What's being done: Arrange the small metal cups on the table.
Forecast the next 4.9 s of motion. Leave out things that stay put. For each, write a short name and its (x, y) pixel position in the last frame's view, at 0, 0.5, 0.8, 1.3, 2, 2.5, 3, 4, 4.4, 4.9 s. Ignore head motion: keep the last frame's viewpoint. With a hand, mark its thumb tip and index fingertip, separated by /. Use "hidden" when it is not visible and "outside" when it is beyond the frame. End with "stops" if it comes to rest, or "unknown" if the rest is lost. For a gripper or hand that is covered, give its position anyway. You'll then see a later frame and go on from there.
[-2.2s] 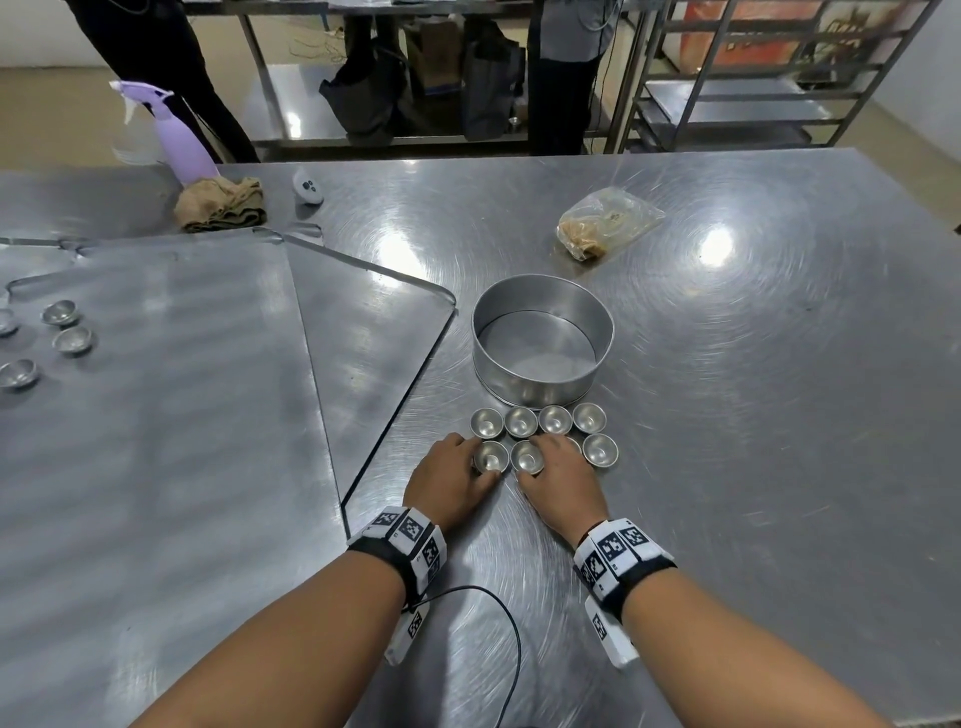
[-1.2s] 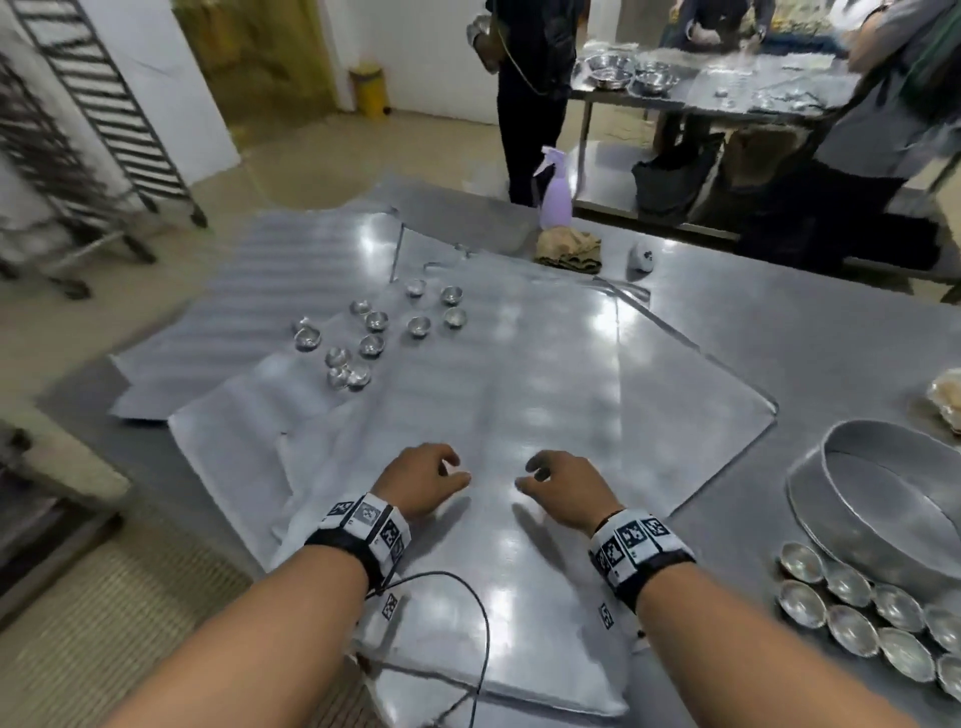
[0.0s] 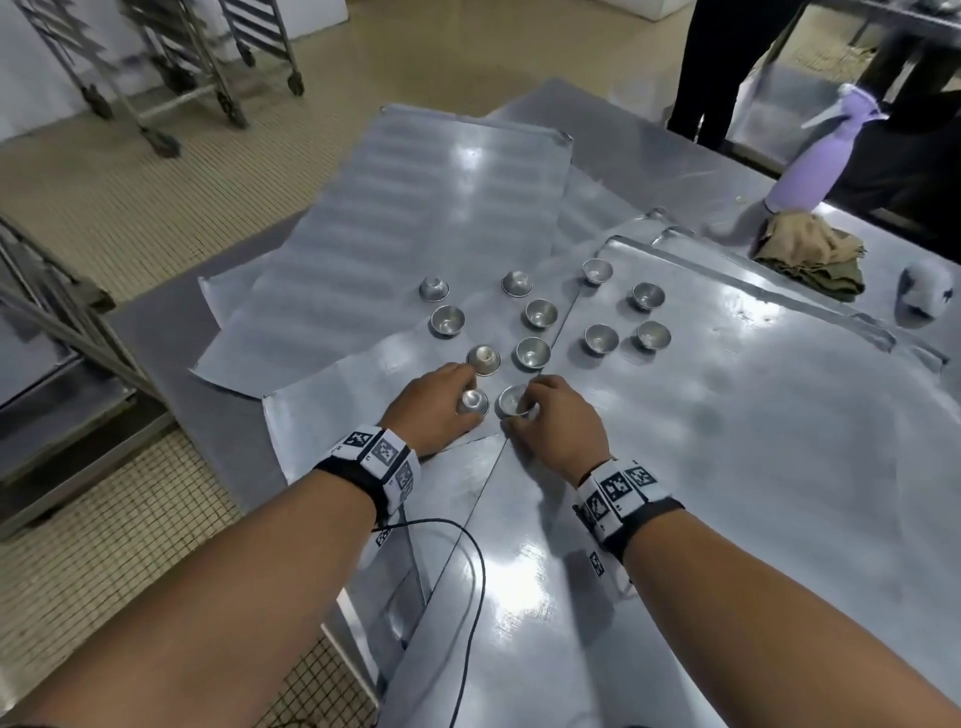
small metal cup: (473, 401) (456, 410) (454, 428) (442, 439) (585, 518) outside outside outside outside outside
small metal cup: (514, 401) (526, 425) (539, 447) (546, 468) (676, 541) outside outside outside outside outside
left hand: (479, 412)/(467, 399) (463, 411)/(458, 405) (463, 436)/(463, 417) (451, 450)/(435, 450) (599, 556)/(595, 498) outside outside outside outside outside
right hand: (506, 420)/(523, 420) (509, 434)/(527, 400) (519, 458)/(539, 424) (524, 485)/(545, 446) (657, 569)/(669, 521) outside outside outside outside outside

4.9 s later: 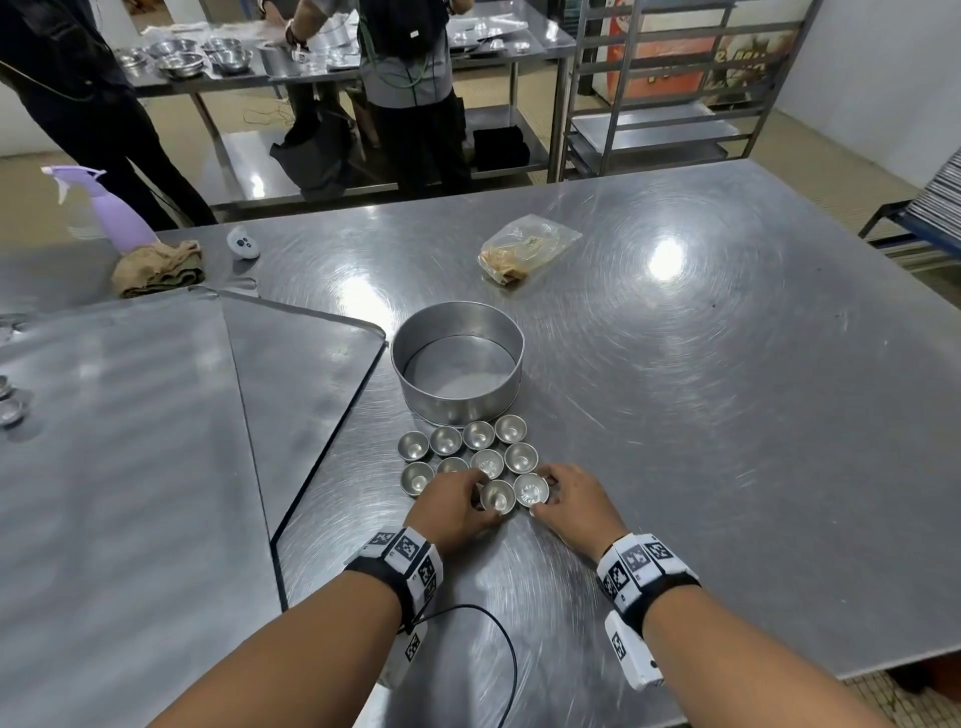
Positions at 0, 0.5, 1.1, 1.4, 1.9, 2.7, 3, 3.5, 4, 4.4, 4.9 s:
small metal cup: outside outside outside outside outside outside outside outside outside (187, 505) (389, 568)
small metal cup: outside outside outside outside outside outside outside outside outside (263, 495) (446, 566)
left hand: (504, 507)/(489, 492) (499, 509)/(487, 493) (359, 492)/(348, 478) (124, 526)/(118, 521) outside outside outside outside outside (214, 526)/(206, 488) (403, 588)/(400, 539)
right hand: (532, 507)/(533, 473) (531, 507)/(535, 474) (404, 442)/(410, 449) (196, 467)/(210, 470) outside outside outside outside outside (250, 520)/(270, 485) (437, 589)/(443, 534)

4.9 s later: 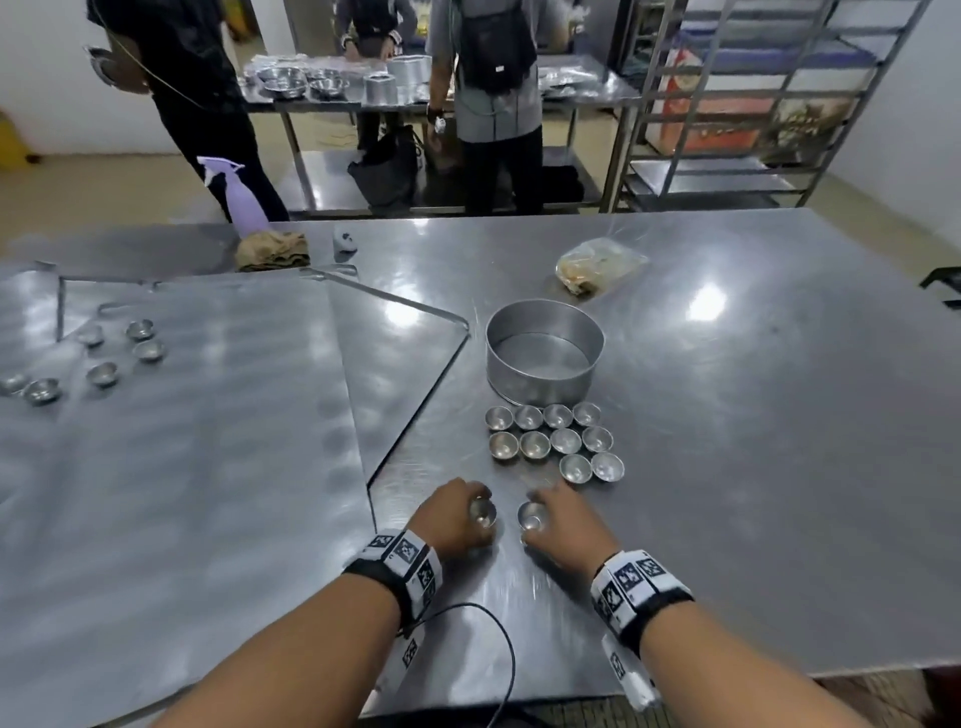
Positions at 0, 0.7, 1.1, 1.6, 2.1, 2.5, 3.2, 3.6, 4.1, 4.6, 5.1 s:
small metal cup: (482, 512) (496, 492) (501, 477) stops
small metal cup: (533, 516) (533, 489) (537, 473) stops
small metal cup: outside outside outside outside outside outside outside outside outside outside (25, 426)
small metal cup: outside outside outside outside outside outside outside outside outside outside (87, 420)
left hand: (493, 531)/(488, 492) (511, 503)/(494, 497) (513, 486)/(505, 472) (516, 483)/(512, 471) (383, 486)/(371, 477) (66, 492)/(58, 495) outside outside outside outside (30, 443)/(23, 418)
right hand: (525, 535)/(527, 492) (537, 500)/(536, 472) (536, 480)/(535, 463) (536, 481)/(539, 460) (393, 450)/(398, 443) (120, 459)/(137, 453) outside outside outside outside (50, 440)/(80, 400)

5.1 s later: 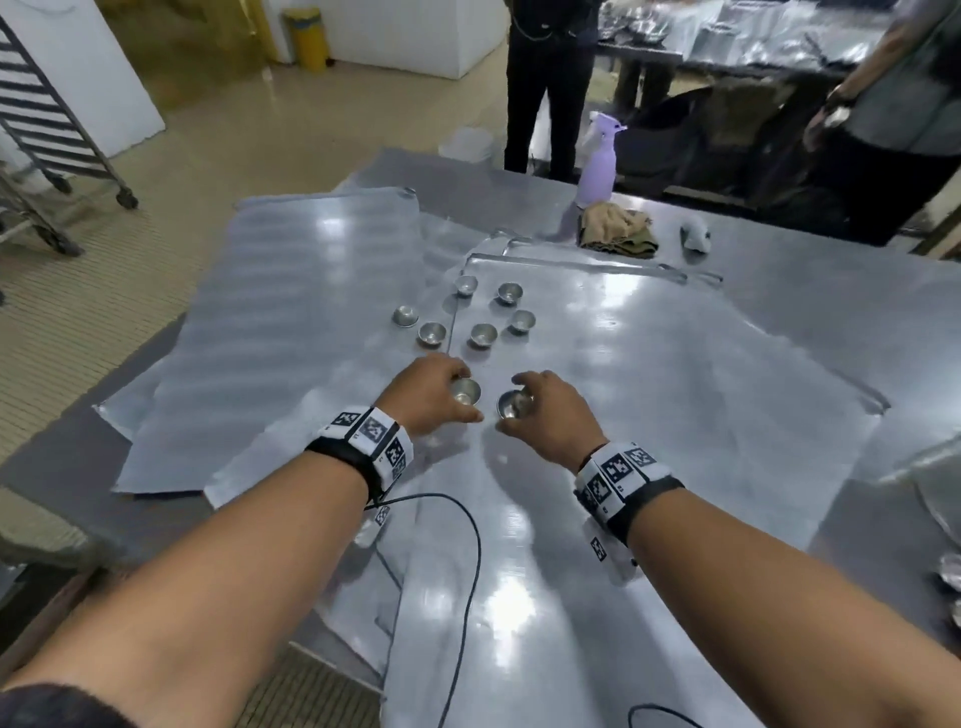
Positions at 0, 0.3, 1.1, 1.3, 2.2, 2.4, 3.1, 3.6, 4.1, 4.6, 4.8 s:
small metal cup: (464, 392) (647, 496) outside outside outside outside outside outside outside outside outside
small metal cup: (515, 405) (711, 523) outside outside outside outside outside outside outside outside outside
left hand: (482, 419)/(468, 385) (674, 537)/(655, 488) outside outside outside outside outside outside outside outside outside
right hand: (496, 422)/(512, 382) (694, 548)/(702, 499) outside outside outside outside outside outside outside outside outside

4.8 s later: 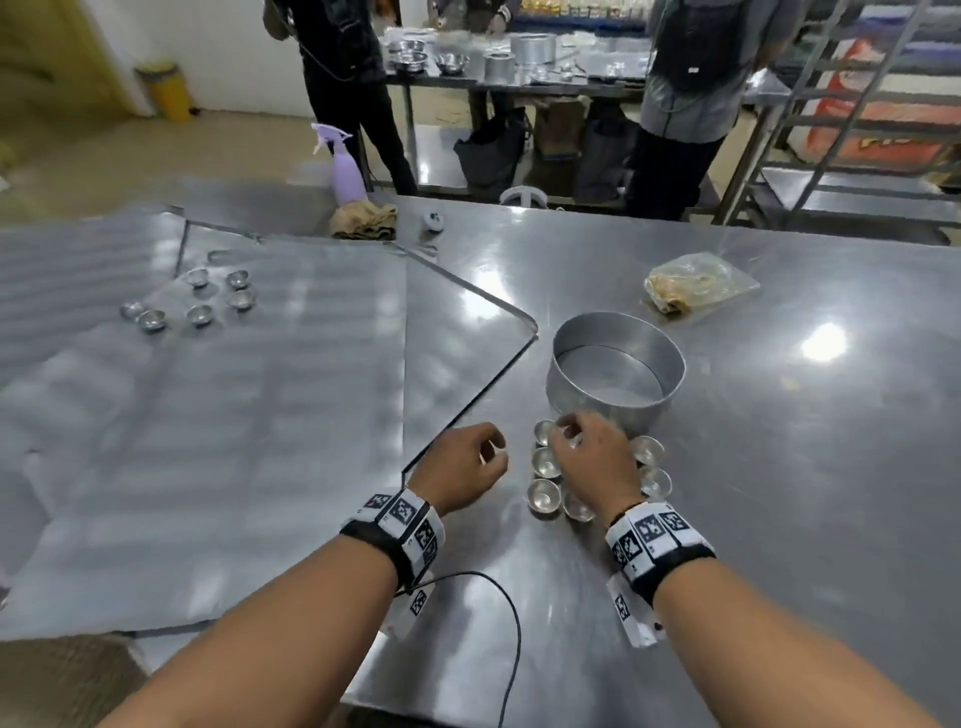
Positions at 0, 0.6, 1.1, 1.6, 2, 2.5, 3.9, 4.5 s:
small metal cup: (200, 315) (200, 315) (201, 314) (208, 330) (258, 359) (419, 435) (526, 543) (540, 533)
small metal cup: (242, 300) (242, 300) (242, 299) (252, 320) (296, 365) (465, 439) (567, 553) (578, 541)
left hand: (508, 457)/(506, 455) (185, 353)/(184, 343) (197, 317)/(189, 291) (204, 335)/(201, 323) (254, 363)/(254, 354) (420, 449)/(421, 426) (536, 560)/(525, 546) (549, 547)/(540, 533)
right hand: (555, 433)/(557, 431) (248, 335)/(262, 329) (228, 310)/(236, 282) (238, 326)/(248, 308) (277, 372)/(291, 353) (439, 452)/(459, 419) (560, 567)/(568, 535) (573, 552)/(577, 527)

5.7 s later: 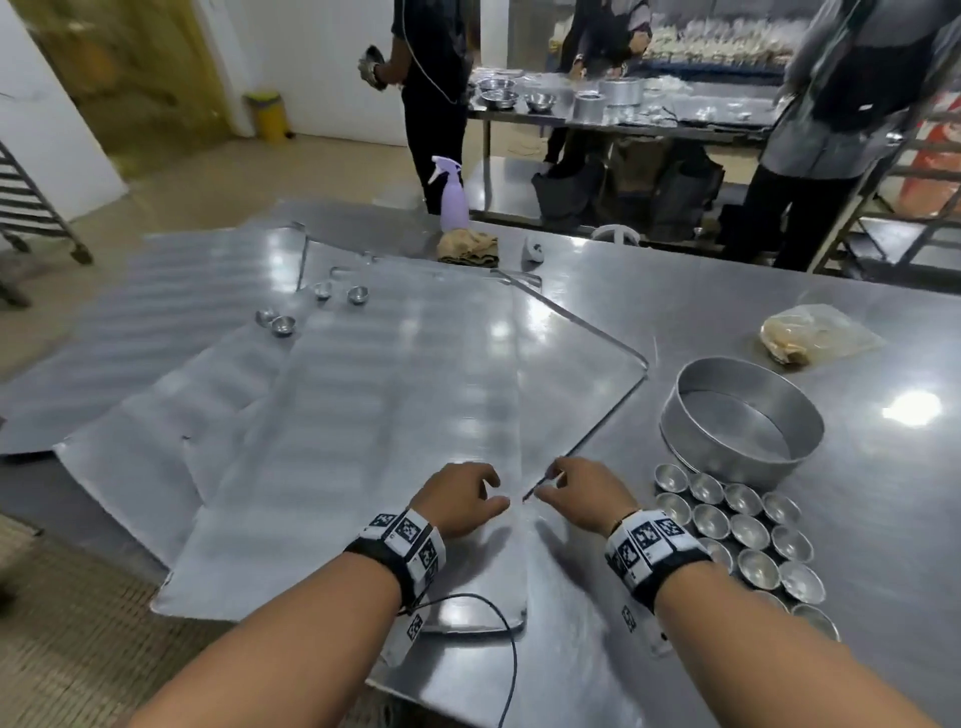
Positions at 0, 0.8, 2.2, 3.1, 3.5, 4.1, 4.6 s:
small metal cup: (321, 291) (321, 291) (355, 315) (668, 539) (776, 632) (774, 679) (780, 667)
small metal cup: (357, 296) (357, 296) (379, 319) (731, 575) (837, 677) (830, 705) (835, 687)
left hand: (511, 498)/(500, 487) (258, 340)/(256, 343) (358, 320)/(358, 304) (683, 567)/(674, 532) (795, 669)/(785, 622) (788, 705)/(783, 677) (806, 699)/(777, 658)
right hand: (538, 489)/(548, 481) (335, 344)/(347, 342) (369, 326)/(378, 325) (706, 584)/(716, 552) (813, 686)/(821, 646) (812, 718)/(822, 668) (817, 704)/(826, 658)

